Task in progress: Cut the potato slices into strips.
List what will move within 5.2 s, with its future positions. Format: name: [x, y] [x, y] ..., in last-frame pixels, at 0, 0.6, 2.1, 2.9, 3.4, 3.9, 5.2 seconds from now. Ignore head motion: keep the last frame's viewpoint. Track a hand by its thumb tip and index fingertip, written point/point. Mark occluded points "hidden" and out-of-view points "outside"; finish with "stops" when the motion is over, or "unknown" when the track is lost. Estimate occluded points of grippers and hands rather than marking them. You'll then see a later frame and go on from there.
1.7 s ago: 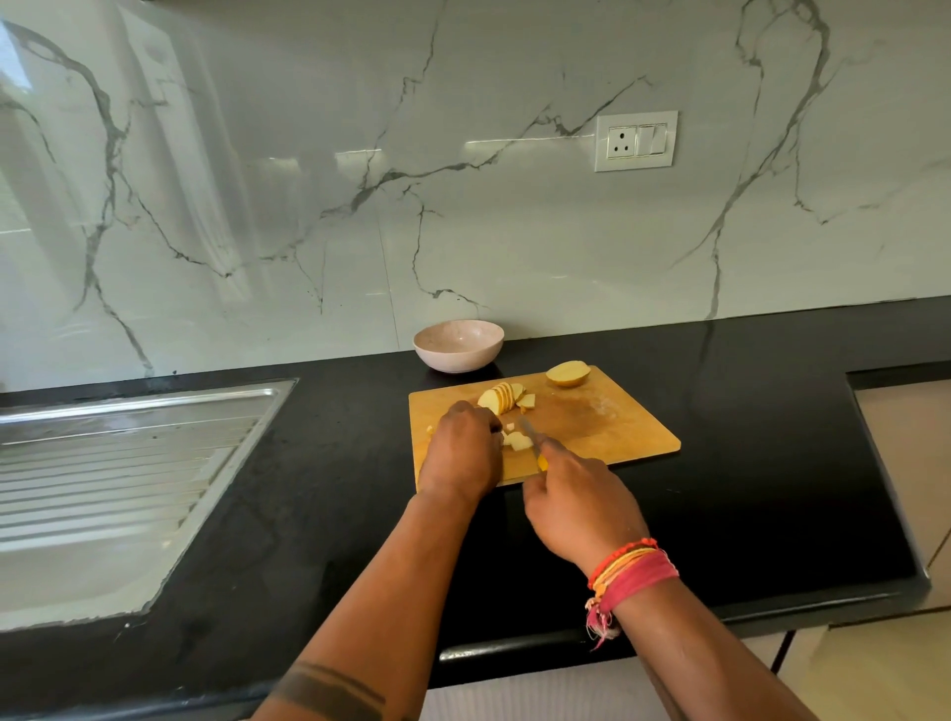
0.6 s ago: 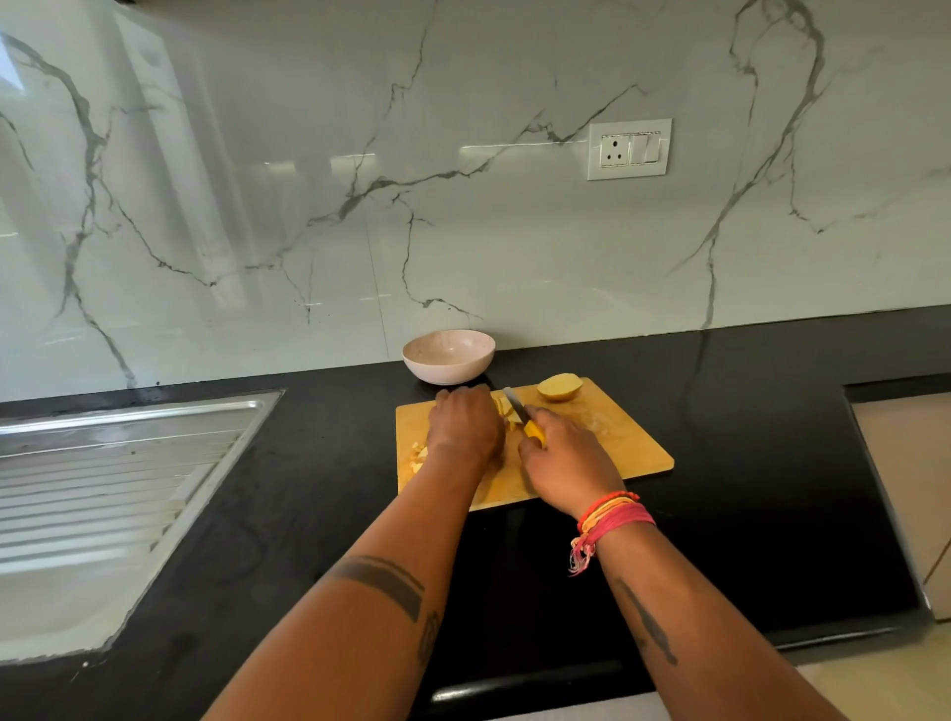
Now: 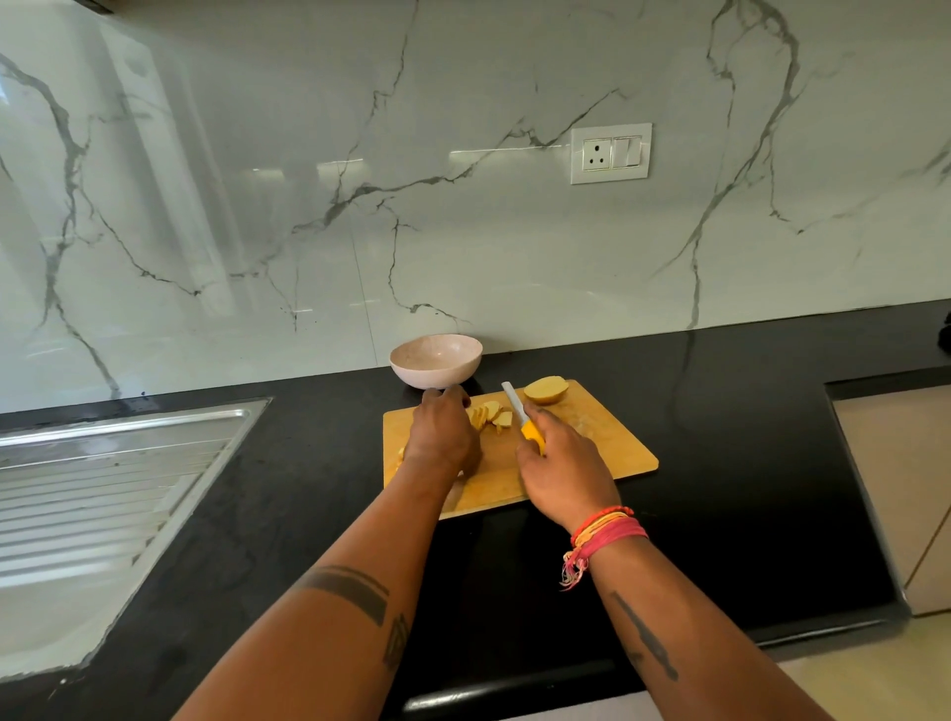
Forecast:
yellow-handled knife: [525, 419] [542, 446] [534, 480] [536, 485] [509, 476] [546, 479] [518, 464]
small stack of potato slices: [473, 416] [520, 456] stops
left hand: [465, 445]/[464, 402] [511, 446]/[515, 439] [507, 451]/[510, 443] [502, 450]/[505, 447] [490, 450]/[502, 452] [510, 450]/[501, 433] [505, 448]/[511, 451]
right hand: [523, 432]/[524, 394] [537, 460]/[540, 428] [530, 499]/[530, 450] [535, 516]/[533, 461] [507, 487]/[506, 467] [548, 502]/[544, 446] [516, 481]/[513, 465]

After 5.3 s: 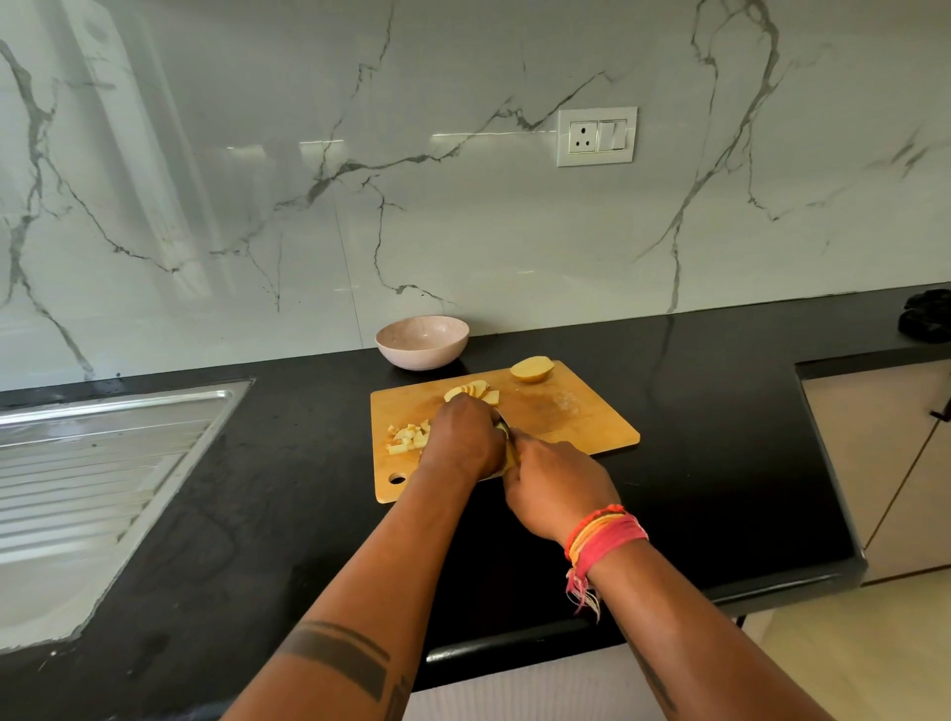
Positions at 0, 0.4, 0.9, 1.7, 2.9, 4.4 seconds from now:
yellow-handled knife: [508, 442] [521, 446] [506, 441] [493, 442] [496, 423] [539, 429]
small stack of potato slices: [501, 428] [501, 431] [505, 430] [501, 428] hidden [430, 434]
small stack of potato slices: [455, 392] [455, 392] [455, 392] [455, 392] [455, 392] [519, 430]
left hand: [495, 424]/[497, 427] [495, 428]/[491, 415] [494, 424]/[490, 423] [478, 425]/[485, 427] [440, 400]/[454, 386] [510, 425]/[505, 418]
right hand: [510, 463]/[505, 442] [519, 468]/[515, 422] [508, 470]/[501, 437] [490, 458]/[486, 442] [493, 439]/[495, 405] [536, 446]/[538, 411]

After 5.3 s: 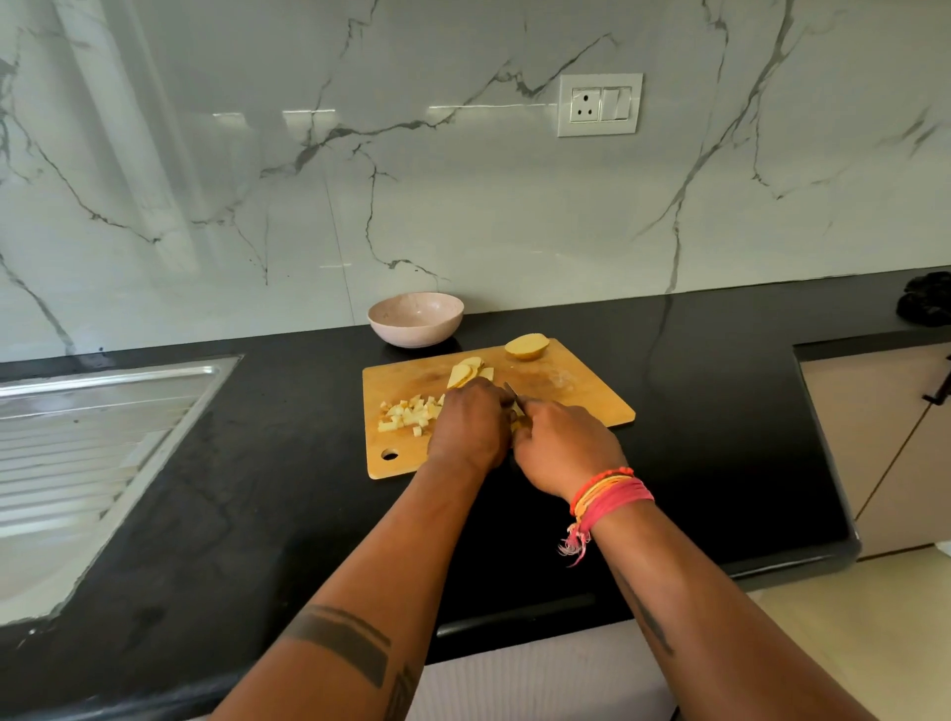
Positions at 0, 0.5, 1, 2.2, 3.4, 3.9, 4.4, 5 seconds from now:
yellow-handled knife: [519, 407] [538, 434] [520, 417] [529, 441] [546, 417] [542, 415] [521, 405] [539, 424]
left hand: [498, 409]/[512, 403] [506, 406]/[506, 394] [501, 403]/[508, 402] [498, 405]/[501, 402] [513, 405]/[511, 382] [512, 403]/[511, 387] [508, 397]/[515, 397] [506, 401]/[509, 391]
right hand: [522, 422]/[512, 409] [543, 460]/[537, 412] [520, 434]/[515, 401] [536, 465]/[524, 418] [545, 433]/[541, 397] [540, 429]/[538, 393] [518, 421]/[513, 400] [541, 447]/[538, 400]

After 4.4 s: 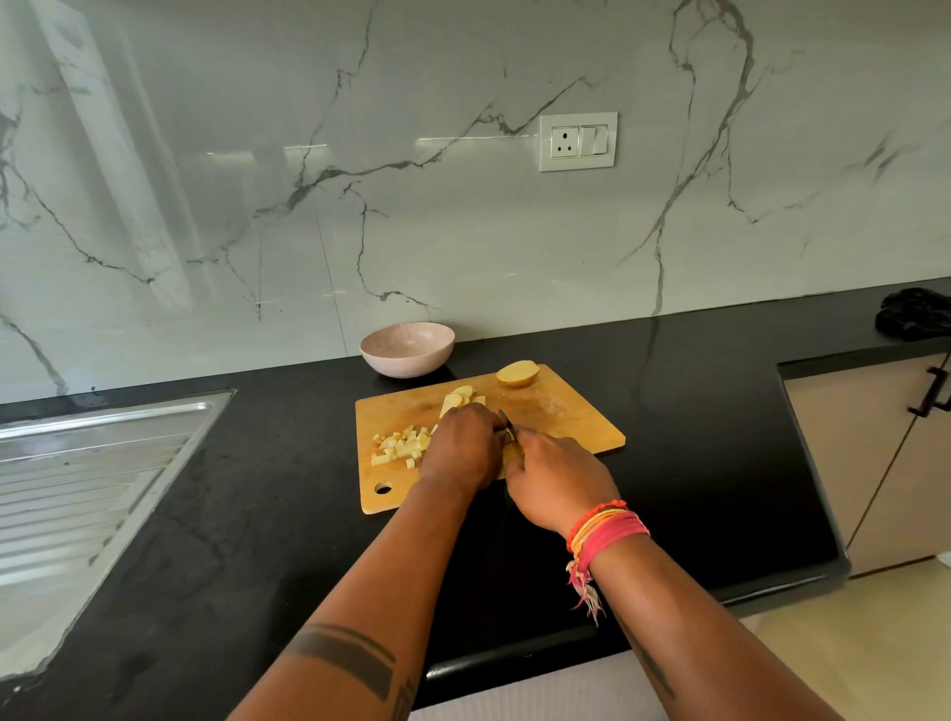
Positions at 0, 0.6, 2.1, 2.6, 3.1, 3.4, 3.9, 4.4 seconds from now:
yellow-handled knife: [513, 434] [530, 453] [500, 435] [521, 454] [496, 441] [512, 461] [525, 433] [464, 457]
small stack of potato slices: [504, 427] [506, 436] [497, 422] [496, 431] [492, 424] [493, 425] [493, 429] [445, 456]
left hand: [499, 426]/[507, 425] [498, 429]/[500, 419] [486, 429]/[496, 427] [488, 430]/[485, 418] [477, 429]/[486, 428] [484, 426]/[480, 426] [465, 409]/[466, 404] [427, 405]/[435, 401]
right hand: [510, 450]/[505, 429] [533, 476]/[528, 429] [500, 452]/[498, 448] [526, 480]/[518, 433] [493, 461]/[491, 451] [518, 485]/[508, 446] [522, 450]/[517, 422] [469, 476]/[461, 435]

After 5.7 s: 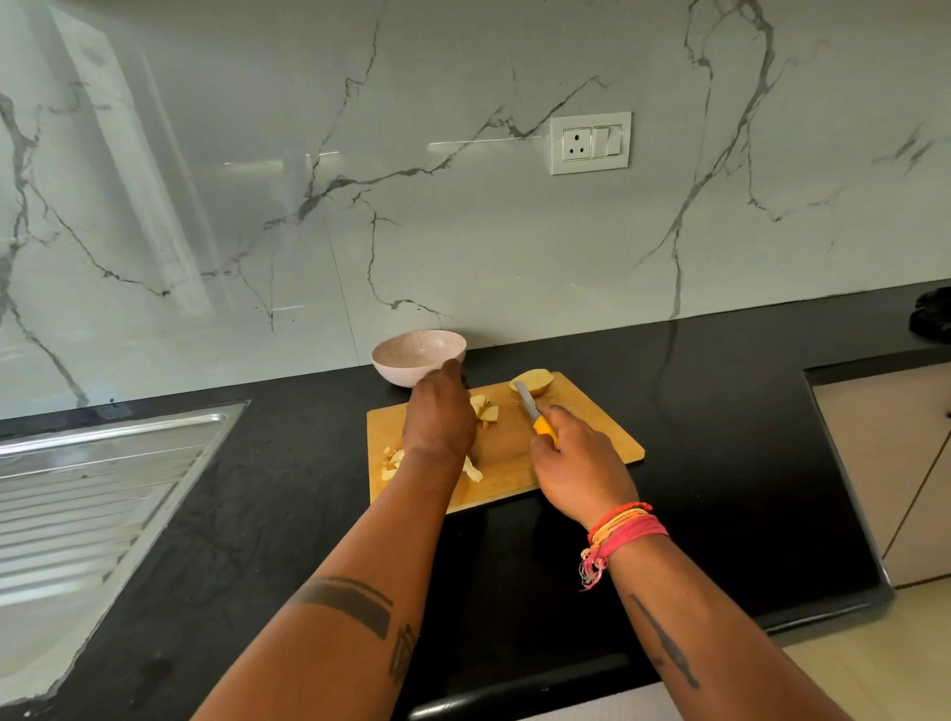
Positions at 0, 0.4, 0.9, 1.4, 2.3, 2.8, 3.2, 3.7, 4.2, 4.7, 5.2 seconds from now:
yellow-handled knife: [536, 415] [556, 434] [549, 449] [538, 448] [548, 463] [542, 461] [560, 471] [536, 458] [543, 474] [578, 447] [555, 460]
small stack of potato slices: [474, 404] [539, 441] [535, 442] [530, 439] [532, 442] [534, 441] [531, 443] [532, 440] [533, 443] [534, 436] [527, 441]
left hand: [460, 391]/[464, 374] [527, 431]/[532, 428] [530, 438]/[530, 431] [520, 442]/[529, 451] [523, 438]/[525, 435] [520, 440]/[525, 440] [517, 439]/[519, 436] [511, 440]/[517, 437] [513, 438]/[517, 436] [547, 441]/[526, 420] [526, 443]/[522, 417]
right hand: [541, 429]/[537, 397] [553, 452]/[548, 421] [550, 464]/[545, 425] [539, 469]/[534, 447] [548, 477]/[541, 437] [545, 482]/[537, 451] [566, 495]/[557, 446] [539, 477]/[530, 446] [552, 498]/[542, 455] [583, 464]/[573, 427] [563, 474]/[553, 434]

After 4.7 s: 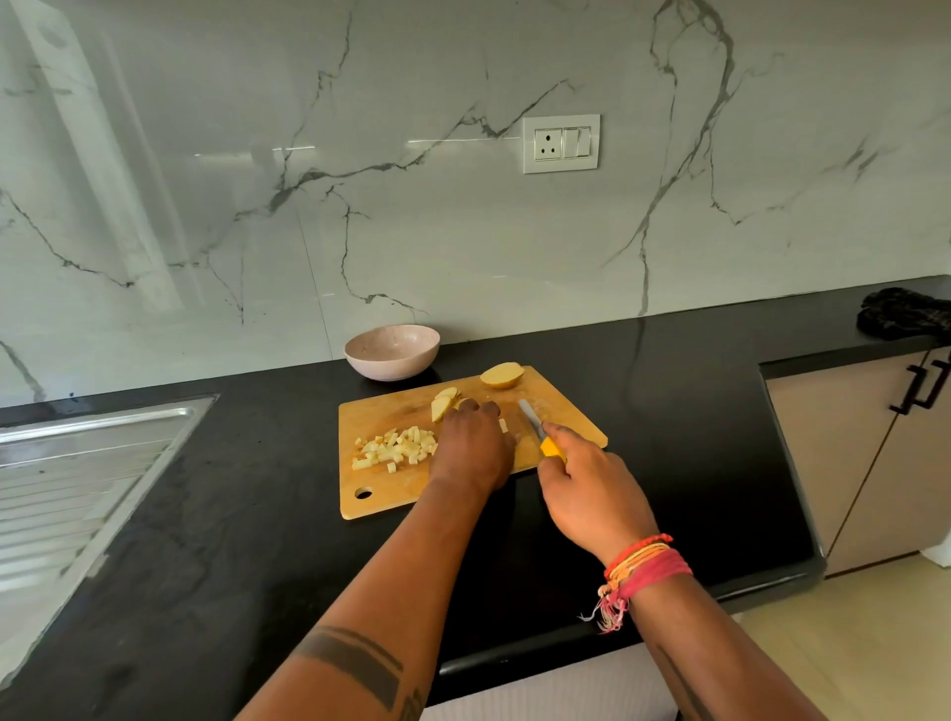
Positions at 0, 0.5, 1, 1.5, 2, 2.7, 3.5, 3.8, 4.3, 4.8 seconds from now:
yellow-handled knife: [542, 434] [521, 446] [512, 442] [509, 446] [504, 440] [516, 464] [506, 462] [497, 447] [488, 451] [510, 438]
left hand: [515, 430]/[496, 410] [495, 432]/[492, 407] [492, 429]/[494, 410] [490, 424]/[493, 418] [486, 431]/[487, 415] [485, 431]/[479, 413] [479, 424]/[475, 416] [464, 425]/[468, 411] [467, 422]/[468, 418] [430, 407]/[446, 393]
right hand: [546, 450]/[538, 415] [528, 460]/[520, 422] [516, 459]/[509, 424] [515, 477]/[509, 445] [506, 460]/[501, 425] [521, 486]/[513, 438] [512, 490]/[504, 443] [501, 467]/[493, 429] [496, 484]/[488, 451] [509, 452]/[506, 417]

